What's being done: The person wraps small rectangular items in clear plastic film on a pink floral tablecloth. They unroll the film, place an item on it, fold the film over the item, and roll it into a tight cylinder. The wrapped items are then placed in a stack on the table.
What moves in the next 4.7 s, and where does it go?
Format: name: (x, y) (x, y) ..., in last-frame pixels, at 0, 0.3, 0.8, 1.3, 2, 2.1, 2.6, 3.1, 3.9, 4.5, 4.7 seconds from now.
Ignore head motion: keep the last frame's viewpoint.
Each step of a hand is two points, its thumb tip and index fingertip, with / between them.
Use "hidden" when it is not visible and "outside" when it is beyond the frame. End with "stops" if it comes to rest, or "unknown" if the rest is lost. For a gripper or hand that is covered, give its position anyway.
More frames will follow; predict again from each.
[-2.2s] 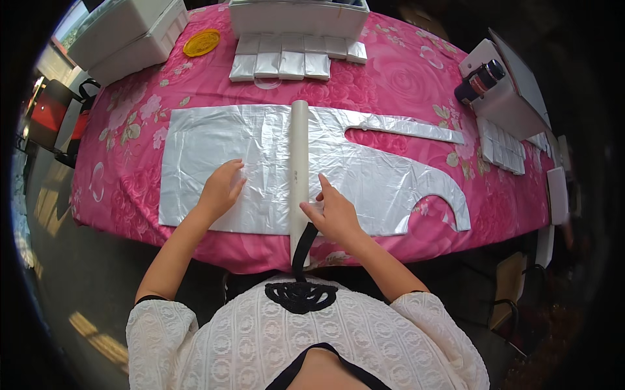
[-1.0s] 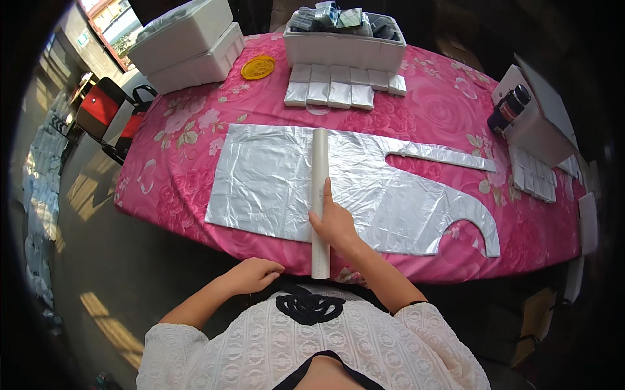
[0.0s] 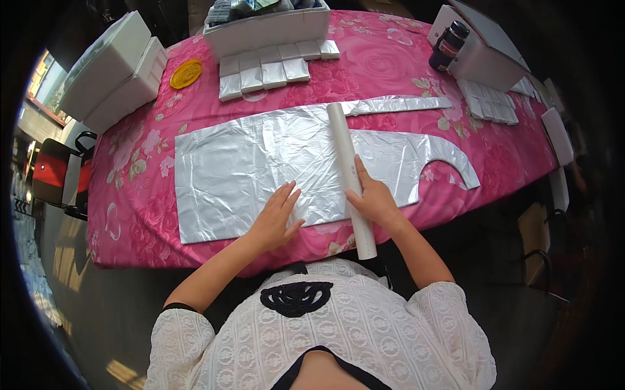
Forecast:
white plastic tube: (351, 178) (314, 187) (330, 185) (334, 183) (328, 186) (329, 185) (337, 189) (337, 185) (336, 180) stops
thin translucent plastic apron: (314, 171) (314, 171) (333, 172) (332, 169) (306, 177) (306, 176) (298, 181) (280, 180) (293, 173) stops
left hand: (302, 221)/(299, 190) (319, 208)/(313, 170) (346, 200)/(339, 168) (337, 181)/(339, 183) (237, 199)/(230, 187) (238, 209)/(231, 188) (207, 195)/(208, 191) (167, 211)/(167, 202) (321, 192)/(318, 163) stops
right hand: (350, 193)/(363, 157) (359, 176)/(364, 153) (453, 159)/(454, 157) (329, 214)/(329, 198) (340, 238)/(360, 231) (328, 249)/(350, 240) (343, 247)/(356, 244) (342, 244)/(355, 244) (344, 107)/(332, 116) (456, 108)/(449, 99) (468, 89)/(459, 78)

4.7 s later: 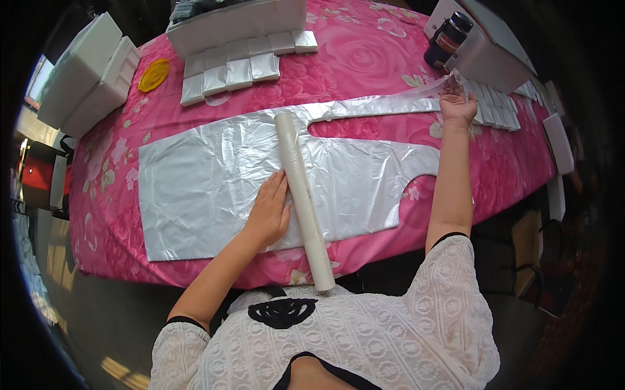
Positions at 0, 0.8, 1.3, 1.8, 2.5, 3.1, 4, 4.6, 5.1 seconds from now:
white plastic tube: (302, 200) (302, 200) (287, 200) (225, 215) (191, 223) (162, 227) (205, 190) (206, 216) (219, 204)
thin translucent plastic apron: (264, 175) (210, 196) (223, 192) (194, 193) (179, 203) (151, 205) (205, 171) (204, 195) (216, 173)
left hand: (285, 206)/(283, 174) (127, 244)/(132, 229) (159, 220)/(163, 201) (155, 256)/(155, 240) (187, 292)/(195, 281) (192, 301)/(195, 285) (234, 286)/(240, 260) (216, 310)/(246, 289) (194, 255)/(254, 271)
right hand: (466, 89)/(457, 76) (179, 252)/(156, 239) (291, 231)/(271, 203) (218, 225)/(202, 206) (199, 242)/(178, 224) (142, 209)/(160, 180) (220, 236)/(231, 223) (220, 275)/(210, 244) (218, 258)/(219, 240)

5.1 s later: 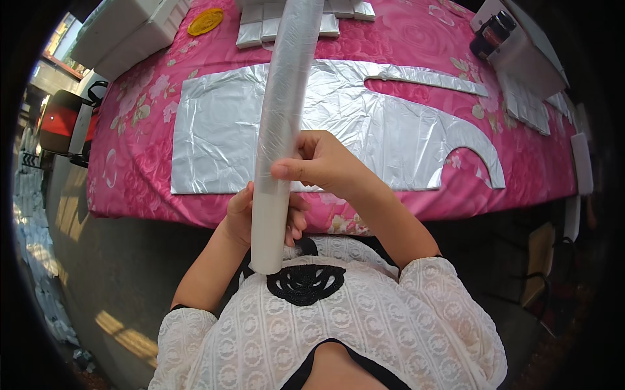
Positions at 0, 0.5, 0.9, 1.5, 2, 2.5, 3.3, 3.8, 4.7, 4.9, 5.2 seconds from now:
white plastic tube: (281, 122) (277, 166) (275, 202) (275, 206) (263, 227) (305, 149) (339, 136) (349, 145) (334, 76) stops
thin translucent plastic apron: (287, 88) (294, 133) (299, 162) (295, 170) (367, 129) (328, 132) (326, 119) (326, 132) (328, 145) stops
left hand: (242, 172)/(304, 200) (274, 198)/(272, 207) (271, 232)/(269, 233) (271, 238)/(270, 233) (240, 264)/(242, 251) (289, 162)/(297, 135) (340, 223)/(339, 177) (341, 213)/(339, 166) (176, 198)/(168, 185) (135, 214)/(142, 215) (131, 204)/(138, 211)
right hand: (274, 172)/(272, 161) (275, 189)/(288, 169) (274, 199)/(284, 181) (320, 117)/(323, 125) (414, 79)/(415, 83) (345, 72)/(346, 74) (353, 152)/(345, 126) (370, 156)/(354, 133) (402, 148)/(407, 122) (433, 176)/(444, 156) (459, 200)/(475, 187)

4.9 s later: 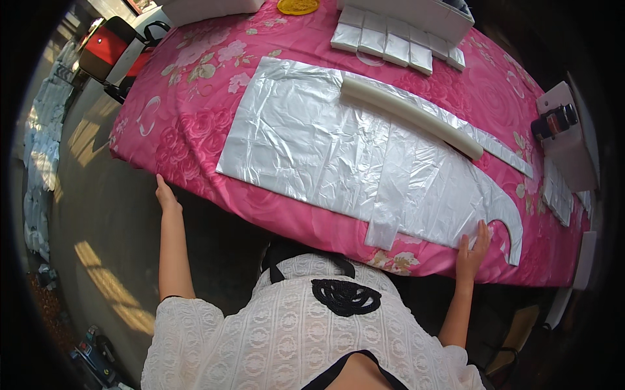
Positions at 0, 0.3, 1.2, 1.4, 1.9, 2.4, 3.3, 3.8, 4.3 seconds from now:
white plastic tube: (417, 116) (417, 116) (417, 116) (417, 116) (417, 116) (417, 116) (411, 179) (412, 120) (414, 121)
thin translucent plastic apron: (394, 180) (394, 180) (394, 180) (394, 180) (394, 180) (394, 180) (394, 180) (394, 180) (394, 200)
left hand: (161, 171)/(167, 173) (159, 158)/(163, 167) (215, 178)/(231, 173) (216, 177)/(228, 173) (226, 177)/(234, 176) (281, 251)/(281, 252) (379, 261)/(399, 218) (369, 259)/(398, 228) (363, 247)/(376, 241)
right hand: (466, 237)/(481, 222) (477, 265)/(495, 257) (495, 272)/(485, 254) (490, 272)/(483, 254) (490, 264)/(484, 250) (411, 296)/(417, 293) (431, 192)/(426, 168) (430, 133)/(425, 112) (400, 224)/(387, 202)

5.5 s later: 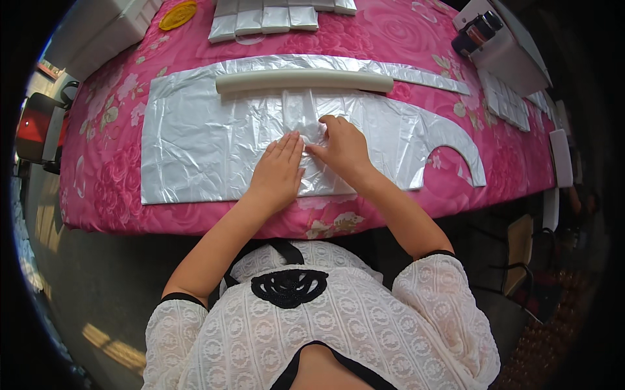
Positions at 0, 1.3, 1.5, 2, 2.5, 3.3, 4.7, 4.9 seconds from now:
thin translucent plastic apron: (304, 132) (300, 125) (298, 124) (305, 125) (283, 127) (250, 183) (283, 72) (272, 130)
stack of folded plastic aprons: (304, 18) (304, 18) (304, 18) (304, 18) (304, 18) (304, 18) (290, 64) (273, 136)
left hand: (301, 170)/(300, 138) (289, 138)/(277, 116) (291, 135)/(271, 111) (320, 157)/(294, 106) (276, 158)/(264, 125) (240, 213)/(236, 201) (261, 154)/(230, 112) (293, 151)/(252, 108)
right hand: (313, 143)/(323, 124) (311, 131)/(316, 134) (309, 129)/(319, 138) (309, 134)/(319, 139) (295, 138)/(291, 113) (269, 175)/(266, 171) (299, 73)/(301, 65) (288, 146)/(286, 121)

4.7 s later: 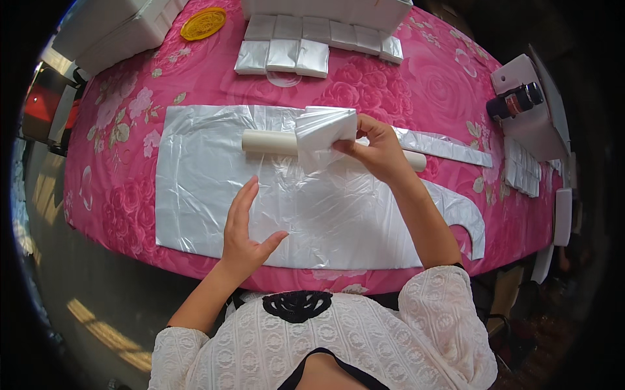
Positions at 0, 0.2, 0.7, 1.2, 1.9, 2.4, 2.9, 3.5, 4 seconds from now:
thin translucent plastic apron: (320, 151) (301, 219) (311, 233) (315, 230) (347, 61) (347, 63) (381, 67) (370, 72) (370, 72)
stack of folded plastic aprons: (326, 129) (298, 212) (310, 226) (315, 223) (347, 64) stops
left hand: (285, 231)/(257, 185) (317, 234)/(280, 177) (327, 245)/(299, 193) (322, 233)/(304, 193) (324, 243)/(299, 195) (326, 244)/(301, 195) (325, 243)/(302, 195) (325, 242)/(303, 196) (326, 237)/(302, 192)
right hand: (334, 146)/(338, 135) (311, 221)/(313, 196) (303, 232)/(318, 180) (313, 225)/(311, 203) (344, 75)/(346, 77) (348, 75)/(358, 79) (386, 76)/(387, 79) (365, 89)/(385, 64) (361, 119)/(369, 92)

